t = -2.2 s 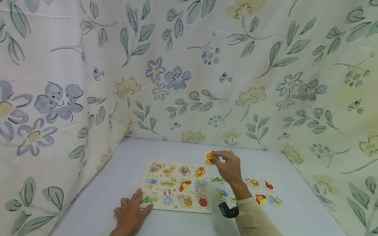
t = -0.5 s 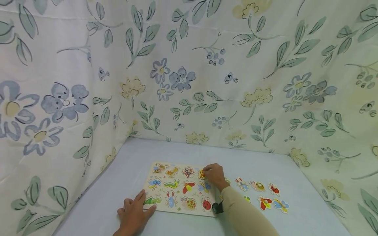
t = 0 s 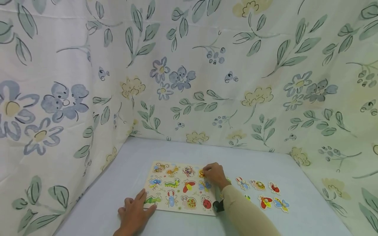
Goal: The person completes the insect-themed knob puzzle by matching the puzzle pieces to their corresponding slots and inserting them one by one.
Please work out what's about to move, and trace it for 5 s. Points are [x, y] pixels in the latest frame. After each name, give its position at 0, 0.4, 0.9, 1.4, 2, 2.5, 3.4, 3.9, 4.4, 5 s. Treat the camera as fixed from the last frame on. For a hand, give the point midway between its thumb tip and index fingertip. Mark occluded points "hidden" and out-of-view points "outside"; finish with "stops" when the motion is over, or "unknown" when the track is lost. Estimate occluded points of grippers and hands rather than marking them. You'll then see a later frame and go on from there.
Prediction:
blue-winged fly puzzle piece: [228, 196] [228, 196] [228, 196] [228, 196] [228, 196] [228, 196] [225, 194] [224, 181] [223, 171] [213, 167]
right hand: [203, 171] [210, 156] [227, 149] [234, 166] [227, 184] [226, 190] [225, 193] [226, 180] [224, 171] [215, 167]

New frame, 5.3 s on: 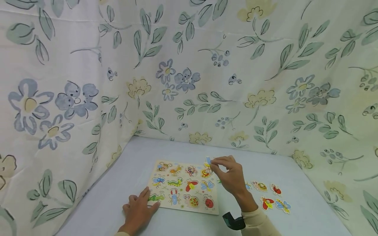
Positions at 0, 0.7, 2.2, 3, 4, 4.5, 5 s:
blue-winged fly puzzle piece: [210, 163] [188, 163] [162, 171] [157, 183] stops
right hand: [211, 165] [188, 165] [159, 174] [156, 181] [162, 177] [210, 167] [241, 179]

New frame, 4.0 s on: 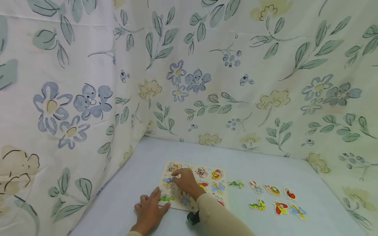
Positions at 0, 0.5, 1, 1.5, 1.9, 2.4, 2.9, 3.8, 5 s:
green caterpillar puzzle piece: [258, 205] [258, 205] [258, 205] [258, 205] [258, 206] [256, 205] [245, 181] [211, 165] [187, 174]
right hand: [172, 178] [221, 169] [253, 182] [257, 200] [259, 206] [257, 204] [244, 180] [211, 163] [186, 175]

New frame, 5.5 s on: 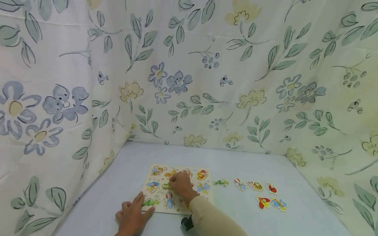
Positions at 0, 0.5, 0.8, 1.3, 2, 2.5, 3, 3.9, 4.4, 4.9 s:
right hand: [169, 185] [167, 187] [167, 186] [168, 187] [182, 174] [207, 171] [240, 177] [263, 197] [264, 202] [264, 198]

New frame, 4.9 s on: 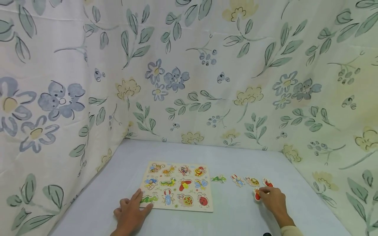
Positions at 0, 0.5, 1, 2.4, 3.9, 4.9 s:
red-winged firefly puzzle piece: [259, 195] [248, 182] [227, 175] [185, 174] [185, 185] [185, 185]
right hand: [261, 193] [249, 180] [228, 172] [185, 172] [189, 175] [243, 162]

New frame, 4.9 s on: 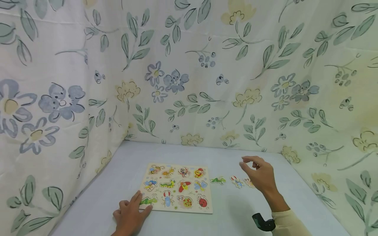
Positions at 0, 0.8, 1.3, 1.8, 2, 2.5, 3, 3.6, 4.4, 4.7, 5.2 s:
blue and yellow butterfly puzzle piece: [275, 200] [275, 200] [275, 200] [274, 199] [274, 199] [269, 188] [253, 170] [219, 166] [200, 181] [199, 184] [199, 186]
right hand: [243, 162] [276, 176] [279, 190] [279, 200] [278, 200] [276, 189] [258, 170] [223, 166] [201, 178] [201, 183] [200, 186]

